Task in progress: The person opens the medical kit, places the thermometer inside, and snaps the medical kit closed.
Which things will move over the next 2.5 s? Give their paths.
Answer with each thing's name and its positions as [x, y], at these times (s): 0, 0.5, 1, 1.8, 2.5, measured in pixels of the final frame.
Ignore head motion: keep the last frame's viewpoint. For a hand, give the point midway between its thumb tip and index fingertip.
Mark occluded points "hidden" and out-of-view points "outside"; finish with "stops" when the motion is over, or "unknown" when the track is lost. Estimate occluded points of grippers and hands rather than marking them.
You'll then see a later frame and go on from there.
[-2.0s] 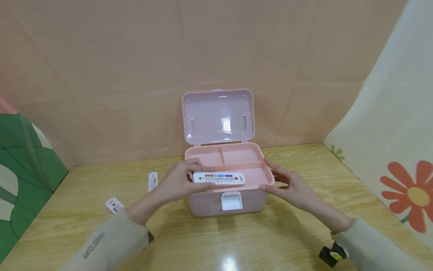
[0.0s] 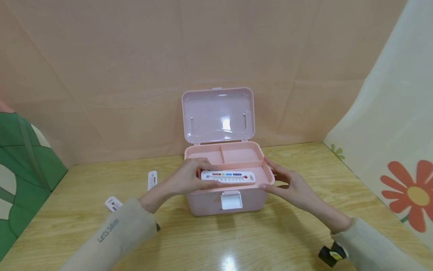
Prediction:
left hand: [228, 179] [226, 181] [224, 182] [225, 183] [217, 173]

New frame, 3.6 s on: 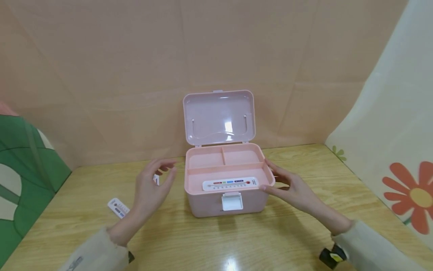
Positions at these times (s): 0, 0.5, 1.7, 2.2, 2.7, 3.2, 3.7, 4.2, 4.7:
white thermometer: [156, 181] [156, 181] [156, 181] [156, 181] [156, 181] [154, 190] [156, 189] stops
left hand: [183, 166] [171, 166] [156, 178] [157, 180] [159, 184] [161, 186] [161, 187] [162, 192] [162, 193]

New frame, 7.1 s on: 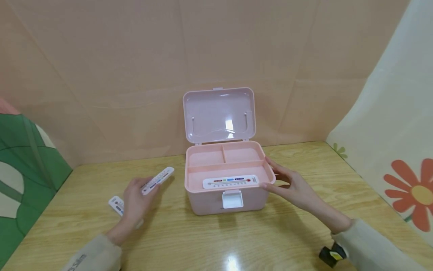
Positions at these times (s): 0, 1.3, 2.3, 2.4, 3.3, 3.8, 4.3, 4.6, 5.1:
white thermometer: [158, 181] [152, 171] [156, 168] [156, 168] [170, 167] [179, 169] [188, 174] [191, 175] [202, 174]
left hand: [163, 182] [158, 172] [162, 168] [163, 168] [177, 167] [186, 170] [194, 175] [198, 176] [209, 176]

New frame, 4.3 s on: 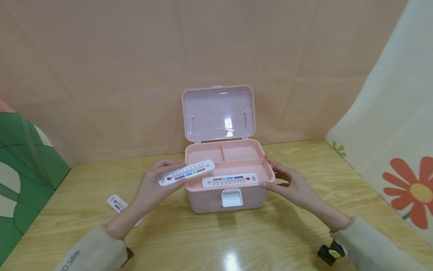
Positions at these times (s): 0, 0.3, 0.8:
white thermometer: [187, 172] [190, 173] [201, 172]
left hand: [193, 174] [198, 175] [208, 174]

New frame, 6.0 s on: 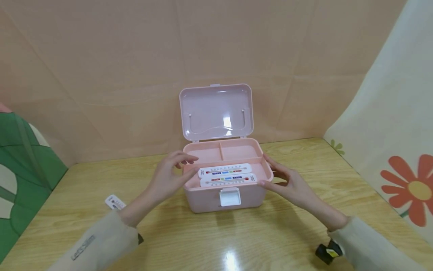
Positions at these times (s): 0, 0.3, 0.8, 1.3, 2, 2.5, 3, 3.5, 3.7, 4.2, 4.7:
white thermometer: [117, 205] [117, 205] [117, 205] [117, 205] [117, 205] [117, 205] [117, 205] [117, 205] [117, 205] [117, 205] [126, 209]
left hand: [206, 165] [197, 165] [189, 166] [180, 170] [161, 175] [160, 182] [156, 189] [152, 194] [150, 195] [138, 198] [134, 202]

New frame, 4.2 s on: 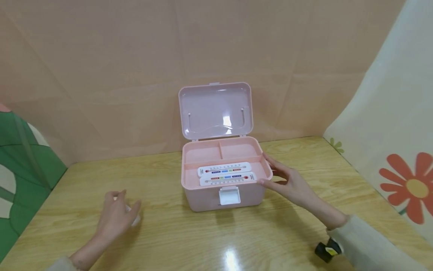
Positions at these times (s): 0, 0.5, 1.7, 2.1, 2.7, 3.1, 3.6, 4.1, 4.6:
white thermometer: [127, 210] [125, 209] [124, 206] [127, 203] [135, 199] [139, 199] [139, 198] [140, 196] [142, 191]
left hand: [138, 197] [134, 202] [133, 210] [131, 207] [136, 207] [140, 206] [143, 203] [144, 198] [144, 195]

